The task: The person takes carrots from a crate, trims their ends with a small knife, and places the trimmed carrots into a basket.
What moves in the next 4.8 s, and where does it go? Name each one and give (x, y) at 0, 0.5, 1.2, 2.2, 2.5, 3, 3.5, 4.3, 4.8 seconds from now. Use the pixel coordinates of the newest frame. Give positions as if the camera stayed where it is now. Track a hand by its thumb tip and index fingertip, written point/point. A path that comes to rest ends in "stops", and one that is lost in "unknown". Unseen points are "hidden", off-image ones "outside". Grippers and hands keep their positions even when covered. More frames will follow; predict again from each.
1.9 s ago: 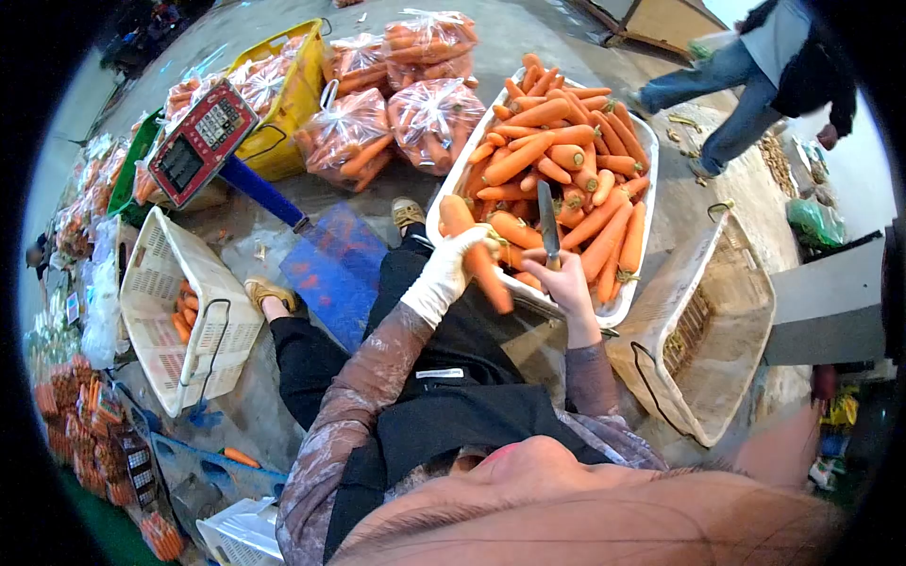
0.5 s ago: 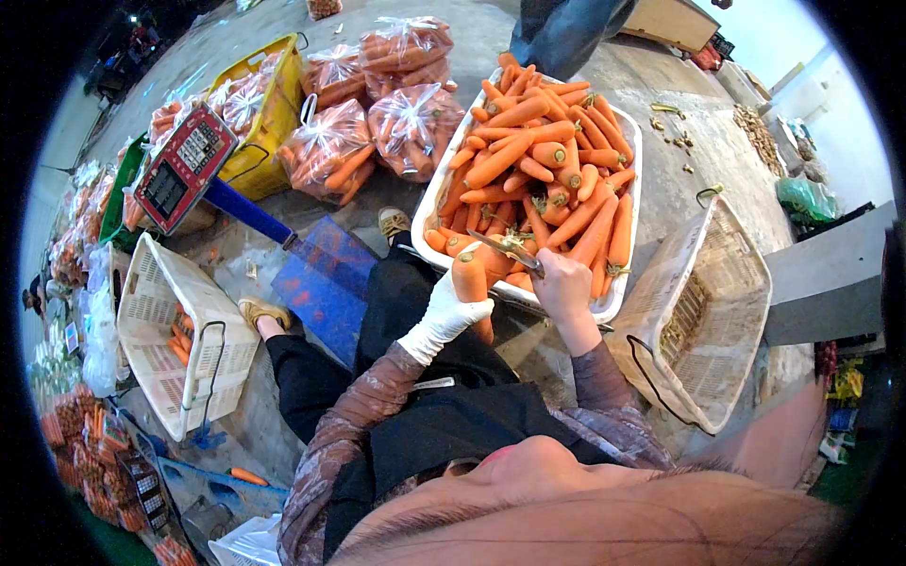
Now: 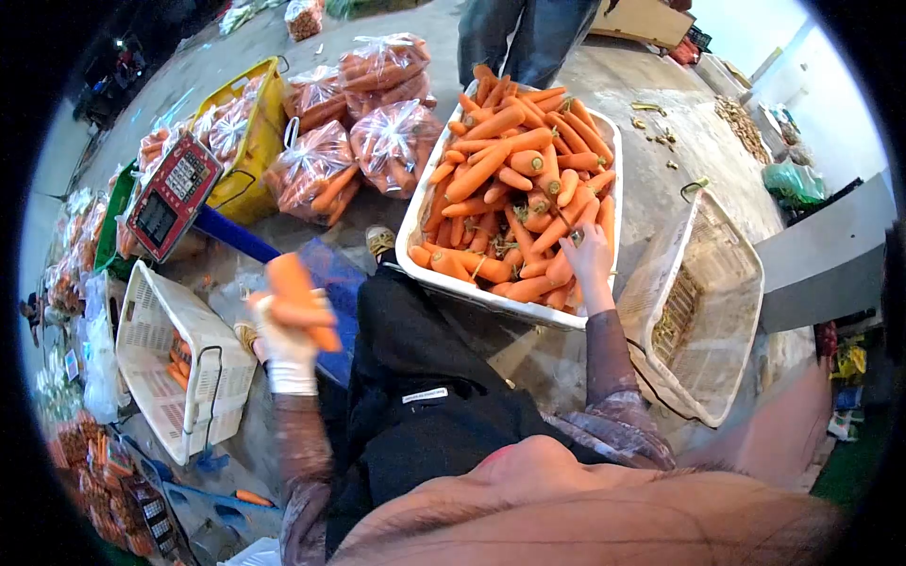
small knife: (569, 226) (544, 180) (515, 260) (515, 263) (518, 267) (517, 257) hidden hidden (521, 275)
clear bag of green vegetables: hidden (369, 59) (369, 66) (350, 92) (347, 137) (323, 282) (311, 297) (309, 292) (283, 205)
left hand: (261, 299)/(303, 286) (228, 316)/(235, 308) outside outside (277, 52)/(276, 62) (300, 258)/(300, 269) (295, 285)/(278, 277) (282, 266)/(280, 257) (233, 51)/(238, 48)
right hand: (565, 239)/(577, 231) (542, 202)/(561, 185) (517, 267)/(523, 273) (513, 269)/(520, 272) (512, 269)/(519, 273) (510, 267)/(517, 272) (501, 269)/(511, 268) (509, 269)/(518, 272) (516, 269)/(524, 272)

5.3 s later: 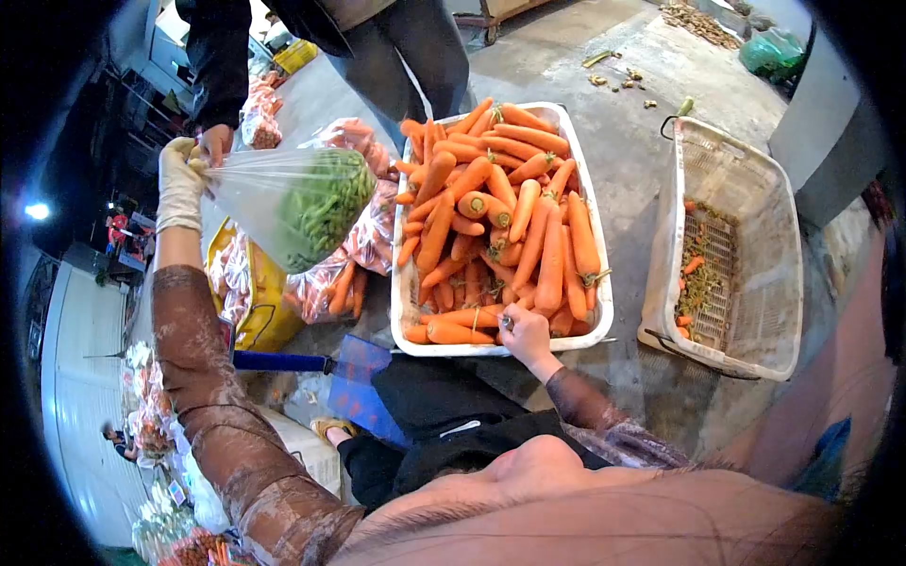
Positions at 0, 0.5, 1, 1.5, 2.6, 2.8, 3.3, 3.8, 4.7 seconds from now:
small knife: (505, 321) (500, 322) (501, 322) (503, 325) (502, 322) (496, 324) (491, 323) (488, 324) (466, 337)
clear bag of green vegetables: (304, 202) (358, 178) (358, 178) hidden hidden hidden hidden hidden hidden
thick carrot with green stub: hidden hidden hidden hidden hidden hidden hidden (377, 289) (375, 348)
slender carrot: hidden hidden hidden hidden hidden hidden hidden (393, 257) (410, 338)
left hand: (186, 135)/(185, 142) (386, 146)/(379, 126) (487, 211)/(496, 200) (359, 302)/(377, 292) (438, 293)/(447, 274) (460, 264)/(463, 256) (466, 245)/(467, 229) (371, 319)/(359, 291) (382, 367)/(367, 361)
right hand: (500, 315)/(508, 319) (499, 315)/(506, 320) (499, 315)/(509, 321) (498, 317)/(505, 322) (494, 318)/(502, 322) (494, 316)/(504, 322) (486, 316)/(494, 322) (485, 319)/(495, 323) (473, 364)/(487, 356)

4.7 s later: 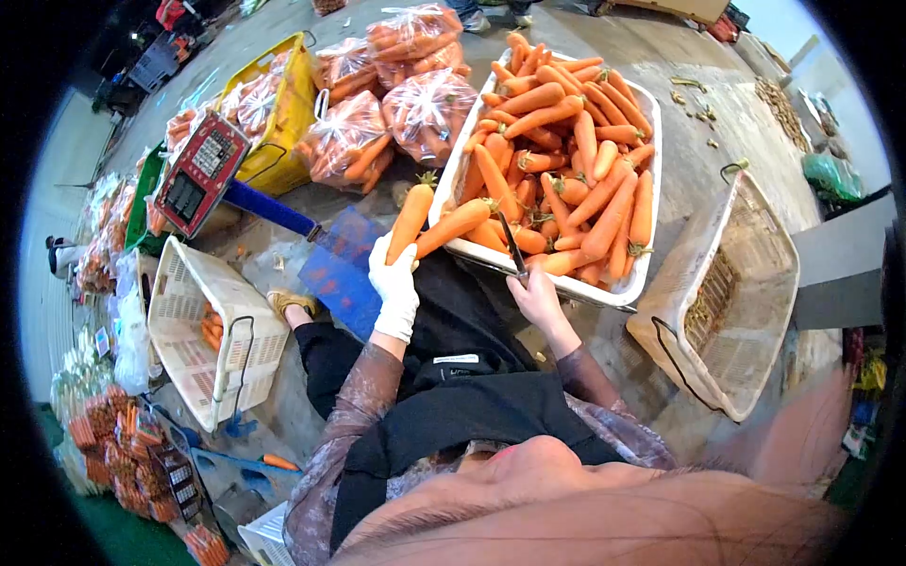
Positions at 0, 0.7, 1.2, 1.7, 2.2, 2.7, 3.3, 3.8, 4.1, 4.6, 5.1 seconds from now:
small knife: (512, 248) (493, 226) (479, 211) (499, 227) (476, 216) (519, 261) (504, 245) (587, 195) (536, 230) (593, 245) (531, 245)
thick carrot with green stub: (411, 222) (394, 249) (387, 249) (375, 252) (473, 279) (289, 249) (252, 233) (494, 259) (504, 292) (453, 253) (491, 266)
slender carrot: (453, 226) (434, 251) (430, 251) (398, 304) (435, 352) (351, 332) hidden hidden hidden hidden hidden
tapered carrot: hidden hidden hidden hidden hidden (472, 283) (459, 278) (508, 220) (503, 246) (484, 222) (472, 227)
left hand: (410, 245)/(394, 233) (396, 274)/(378, 261) (389, 273)/(374, 262) (367, 283)/(350, 250) (450, 313)/(444, 266) (297, 288)/(261, 271) (270, 266)/(277, 256) (484, 298)/(487, 266) (483, 304)/(489, 292) (468, 296)/(469, 274) (470, 283)/(472, 267)
right hand: (510, 277)/(524, 275) (498, 270)/(511, 268) (487, 240)/(499, 237) (494, 260)/(502, 262) (472, 274)/(461, 244) (509, 308)/(515, 282) (500, 294)/(507, 256) (577, 217)/(586, 202) (556, 247)/(572, 252) (592, 250)/(600, 257) (554, 256)/(565, 259)

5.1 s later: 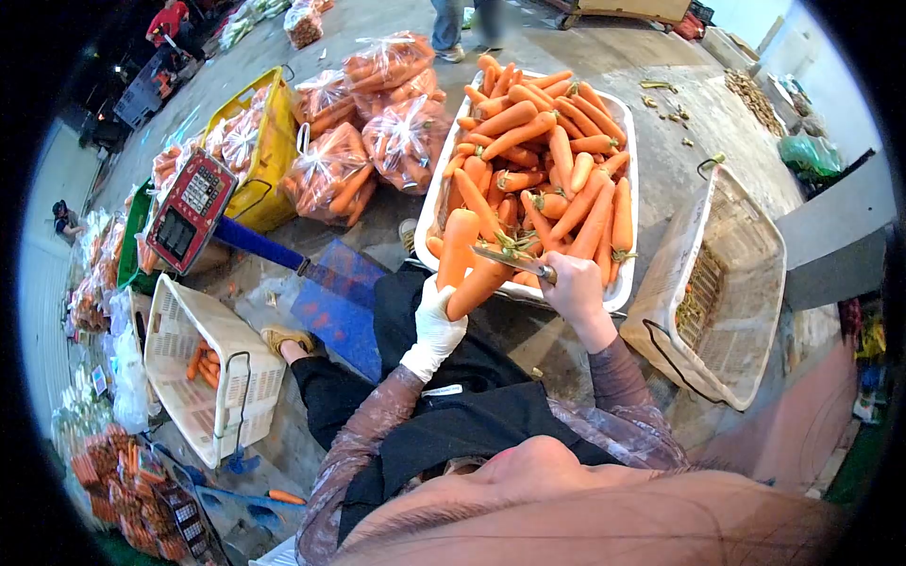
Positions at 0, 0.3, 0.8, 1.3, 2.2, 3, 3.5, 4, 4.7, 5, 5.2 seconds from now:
small knife: (515, 262) (576, 252) (617, 234) (614, 202) (529, 258) (578, 198) (540, 203) (600, 219) (581, 216) (597, 190) (565, 201)
thick carrot with green stub: (478, 286) (422, 269) (189, 370) hidden hidden hidden hidden hidden hidden hidden hidden
tapered carrot: (457, 249) (434, 234) (182, 353) hidden hidden hidden hidden hidden hidden hidden hidden
orange carrot: (621, 216) (621, 216) (626, 205) (610, 230) (525, 258) (494, 279) (487, 280) (300, 321) hidden hidden hidden
long carrot: hidden hidden hidden hidden (593, 213) (585, 227) (503, 254) (307, 340) hidden hidden hidden
orange carrot: hidden hidden hidden hidden hidden hidden (600, 232) (596, 231) (499, 276) (494, 284) (474, 281)
left hand: (460, 304)/(460, 289) (445, 314)/(440, 307) (199, 331)/(195, 339) (554, 244)/(544, 228) (525, 286)/(526, 254) (503, 277)/(508, 263) (481, 270)/(510, 254) (280, 337)/(301, 319) (492, 250)/(510, 250) (511, 284)/(512, 261) (474, 266)/(492, 240)
right hand: (539, 270)/(550, 271) (578, 272)/(587, 276) (605, 232)/(623, 232) (597, 232)/(609, 234) (554, 257)/(570, 262) (577, 218)/(598, 235) (529, 239)/(534, 254) (584, 249)/(585, 255) (558, 249)/(572, 244) (570, 209)/(594, 220) (535, 226)/(544, 231)

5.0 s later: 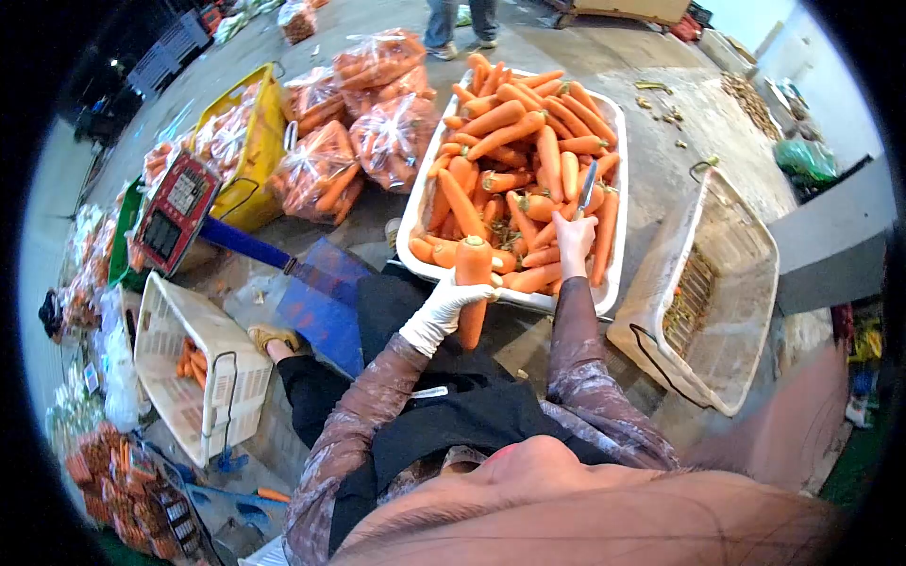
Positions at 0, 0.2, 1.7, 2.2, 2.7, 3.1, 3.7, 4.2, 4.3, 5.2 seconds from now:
small knife: (585, 192) (550, 203) (556, 205) (519, 196) (517, 248) (494, 262) (553, 194) (553, 173) (553, 168) (450, 256)
orange carrot: (471, 290) (450, 287) (152, 350) hidden hidden hidden hidden hidden hidden hidden
orange carrot: hidden (524, 230) (170, 356) hidden hidden hidden hidden hidden hidden hidden
carrot with leafy stub: hidden hidden (526, 225) (526, 225) (464, 260) (473, 294) (381, 303) hidden hidden hidden
thick carrot with leafy stub: hidden hidden hidden hidden hidden hidden (541, 165) (540, 156) (535, 168) (410, 276)
left hand: (491, 289)/(493, 265) (453, 270)/(473, 244) (171, 329)/(184, 309) (477, 261)/(482, 255) (471, 252)/(472, 243) (493, 296)/(488, 271) (359, 271)/(389, 276) (253, 305)/(262, 295) (307, 280)/(326, 271) (415, 314)/(404, 271)
right hand: (556, 211)/(581, 223) (518, 228)/(528, 233) (551, 222)/(562, 209) (534, 221)/(547, 194) (503, 248)/(513, 243) (522, 265)/(527, 261) (550, 216)/(568, 223) (525, 184)/(535, 192) (526, 199)/(530, 207) (480, 251)/(488, 252)

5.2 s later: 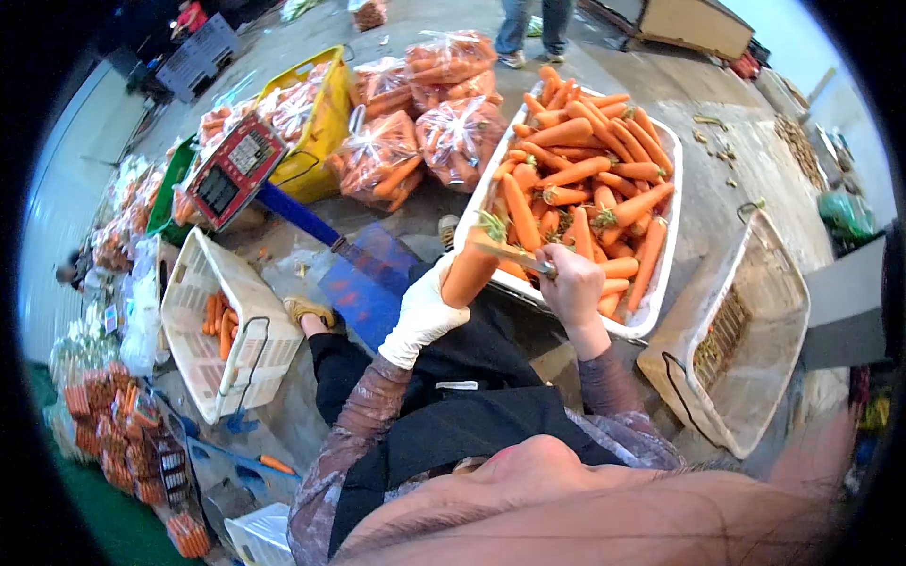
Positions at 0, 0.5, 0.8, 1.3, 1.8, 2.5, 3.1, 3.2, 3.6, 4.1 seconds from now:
small knife: (512, 256) (559, 274) (572, 243) (530, 198) (613, 213) (642, 218) (566, 261) (595, 271) (624, 202) (623, 179)
thick carrot with leafy stub: (471, 269) (514, 282) (448, 287) hidden hidden hidden hidden hidden hidden hidden
orange carrot: hidden hidden hidden hidden (523, 226) (556, 252) (522, 304) (507, 307) (285, 308) hidden
orange carrot: hidden hidden hidden hidden hidden (591, 227) (544, 272) (532, 271) (273, 293) hidden
left hand: (468, 307)/(464, 264) (495, 313)/(493, 273) (450, 330)/(449, 295) (238, 273)/(242, 255) (513, 246)/(525, 227) (559, 269)/(565, 233) (532, 335)/(531, 267) (514, 332)/(514, 275) (252, 290)/(267, 274) (396, 263)/(389, 241)
right hand: (542, 255)/(549, 258) (568, 275)/(572, 273) (583, 272)/(589, 274) (531, 224)/(541, 224) (618, 221)/(615, 206) (590, 235)/(594, 222) (582, 266)/(594, 281) (596, 271)/(603, 280) (619, 227)/(634, 223) (609, 208)/(621, 212)

